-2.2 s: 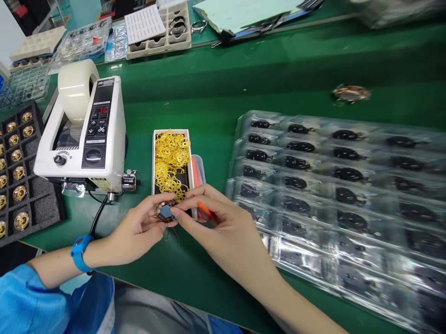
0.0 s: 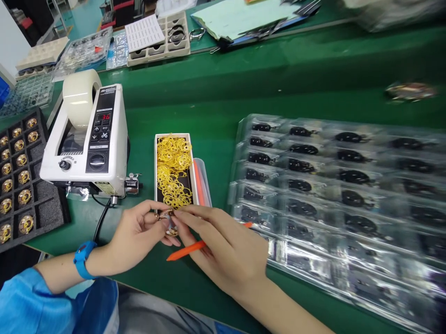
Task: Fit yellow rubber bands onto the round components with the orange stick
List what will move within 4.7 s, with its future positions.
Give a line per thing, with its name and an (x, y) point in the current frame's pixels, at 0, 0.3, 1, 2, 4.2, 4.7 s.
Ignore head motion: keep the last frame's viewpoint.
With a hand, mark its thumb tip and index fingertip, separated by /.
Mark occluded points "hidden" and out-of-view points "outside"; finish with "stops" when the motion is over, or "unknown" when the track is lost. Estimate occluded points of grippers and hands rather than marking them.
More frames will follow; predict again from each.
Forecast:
orange stick: (206, 242) (207, 246) (204, 245) (240, 307) hidden hidden
rose-gold round watch case: (168, 224) (168, 227) (166, 226) (170, 224) (160, 226) (158, 224)
left hand: (181, 222)/(171, 214) (171, 226)/(175, 211) (168, 226)/(176, 213) (178, 221)/(159, 219) (178, 227)/(163, 221) (177, 228)/(164, 223)
right hand: (179, 215)/(174, 216) (180, 223)/(172, 223) (175, 222)/(170, 223) (194, 235)/(193, 239) unknown

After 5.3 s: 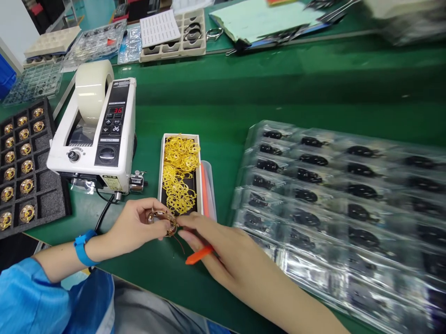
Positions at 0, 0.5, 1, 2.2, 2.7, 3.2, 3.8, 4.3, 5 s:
orange stick: (203, 252) (217, 254) (216, 249) (220, 239) (231, 241) (243, 243) (239, 236) (242, 237) (235, 237)
rose-gold round watch case: (163, 222) (167, 229) (164, 229) (167, 229) (173, 230) (180, 232) (195, 231) (192, 229) (185, 234)
piece of clear tape: (83, 186) (83, 186) (83, 186) (83, 186) (79, 192) (115, 184) (190, 230) (188, 228) hidden
left hand: (175, 229)/(170, 223) (176, 237)/(170, 231) (177, 235)/(170, 230) (175, 244)/(189, 230) (81, 192)/(95, 198) (105, 189)/(112, 202) (180, 226)/(168, 237) (180, 225)/(170, 236) (180, 226)/(184, 223)
right hand: (186, 230)/(175, 228) (183, 232)/(199, 263) (182, 229)/(197, 260) (182, 225)/(183, 239) unknown

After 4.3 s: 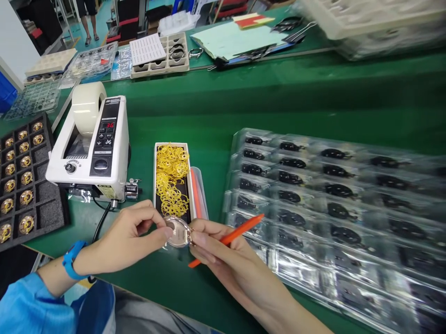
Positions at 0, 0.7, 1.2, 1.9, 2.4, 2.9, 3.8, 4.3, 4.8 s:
orange stick: (227, 239) (223, 240) (212, 252) (238, 114) (256, 202) (228, 235) (232, 253) (211, 270) (252, 258)
rose-gold round watch case: (177, 232) (173, 236) (167, 264) (210, 135) (302, 130) stops
rose-gold round watch case: (26, 225) (26, 225) (26, 225) (28, 230) (133, 233) (154, 209) (161, 214) (159, 216) (151, 223)
left hand: (172, 230)/(164, 242) (171, 231)/(176, 228) (174, 269)/(184, 231) (30, 227)/(30, 228) (135, 225)/(136, 212) (156, 214)/(160, 196) (164, 222)/(165, 201) (163, 218)/(166, 201) (168, 230)/(161, 221)
right hand: (192, 229)/(195, 251) (187, 229)/(191, 249) (185, 248)/(192, 257) (223, 121)/(219, 127) (229, 187)/(208, 211) (197, 227)/(183, 224) (195, 233)/(180, 224) (193, 243)/(167, 236) (226, 240)/(200, 224)

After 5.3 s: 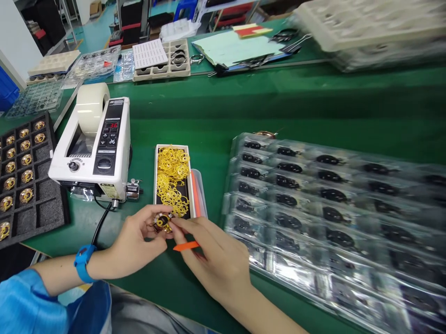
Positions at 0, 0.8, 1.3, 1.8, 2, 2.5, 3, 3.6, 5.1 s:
orange stick: (190, 246) (238, 240) (348, 180) (327, 182) (298, 187) (216, 218) (214, 220) (198, 228) (219, 297)
rose-gold round watch case: (162, 223) (150, 207) (152, 209) (153, 212) (155, 217) (165, 218) (167, 221) (164, 220) (160, 220)
left hand: (169, 237)/(174, 211) (155, 219)/(157, 198) (157, 221)/(156, 201) (160, 228)/(159, 204) (164, 228)/(163, 207) (169, 231)/(175, 205) (167, 233)/(176, 207) (167, 230)/(173, 209) (161, 219)/(158, 223)
right hand: (176, 225)/(172, 224) (199, 223)/(198, 232) (316, 178)/(303, 178) (282, 178)/(281, 182) (270, 182)/(267, 189) (173, 216)/(176, 228) (175, 218)/(174, 229) (174, 218)/(173, 226) (178, 244)/(176, 245)

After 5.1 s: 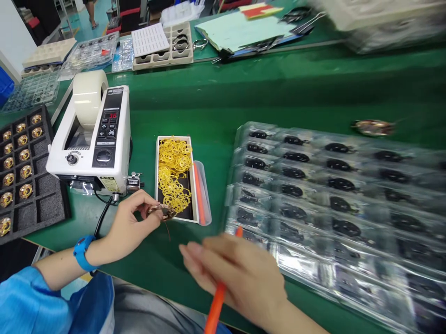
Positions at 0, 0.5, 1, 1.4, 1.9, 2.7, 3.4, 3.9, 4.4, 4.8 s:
orange stick: (222, 288) (201, 242) (203, 243) (203, 242) (234, 247) (207, 245) (225, 227) (224, 231) (241, 244) (218, 220)
rose-gold round watch case: (162, 212) (164, 222) (165, 224) (165, 224) (160, 221) (157, 224) (159, 212) (171, 213) (180, 214) (180, 219)
small black disc with wires: hidden (167, 224) (168, 224) (166, 224) (164, 225) (162, 217) (160, 210) hidden hidden hidden
piece of clear tape: (83, 188) (83, 188) (83, 188) (83, 188) (83, 188) (83, 188) (83, 188) (83, 188) (92, 208) (145, 209)
left hand: (163, 212)/(159, 216) (178, 224)/(164, 206) (165, 223)/(169, 212) (166, 225)/(172, 213) (172, 219)/(158, 216) (170, 232)/(162, 227) (169, 210)/(159, 224) (157, 230)/(163, 211) (87, 201)/(88, 211) (137, 212)/(133, 229)
right hand: (180, 236)/(178, 237) (173, 214)/(171, 216) (181, 223)/(166, 222) (175, 221)/(169, 222) (194, 216)/(191, 213) (173, 226)/(191, 253) (185, 207)/(196, 243) (180, 221)/(184, 236) (187, 228)/(184, 232) (197, 216)/(185, 225)

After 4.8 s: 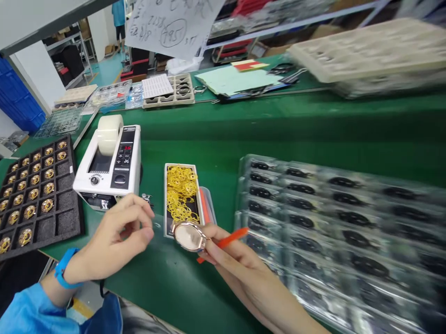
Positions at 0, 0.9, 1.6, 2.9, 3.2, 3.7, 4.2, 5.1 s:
orange stick: (224, 242) (214, 240) (209, 238) hidden (244, 150) (303, 187) (246, 252) (232, 277)
rose-gold round watch case: (189, 237) (188, 237) (184, 236) hidden hidden (219, 152) stops
rose-gold round watch case: (29, 212) (29, 212) (29, 212) (29, 212) (45, 209) (47, 203) (167, 221) (166, 211)
piece of clear tape: (157, 224) (188, 243) (185, 241) hidden hidden hidden hidden hidden
left hand: (151, 226)/(147, 241) (185, 242)/(176, 255) (176, 241)/(169, 244) (64, 211)/(68, 211) (53, 208)/(51, 208) (53, 202)/(54, 206) (175, 224)/(175, 207) (167, 226)/(171, 205)
right hand: (204, 237)/(195, 247) (199, 241)/(194, 254) (196, 241)/(191, 255) unknown

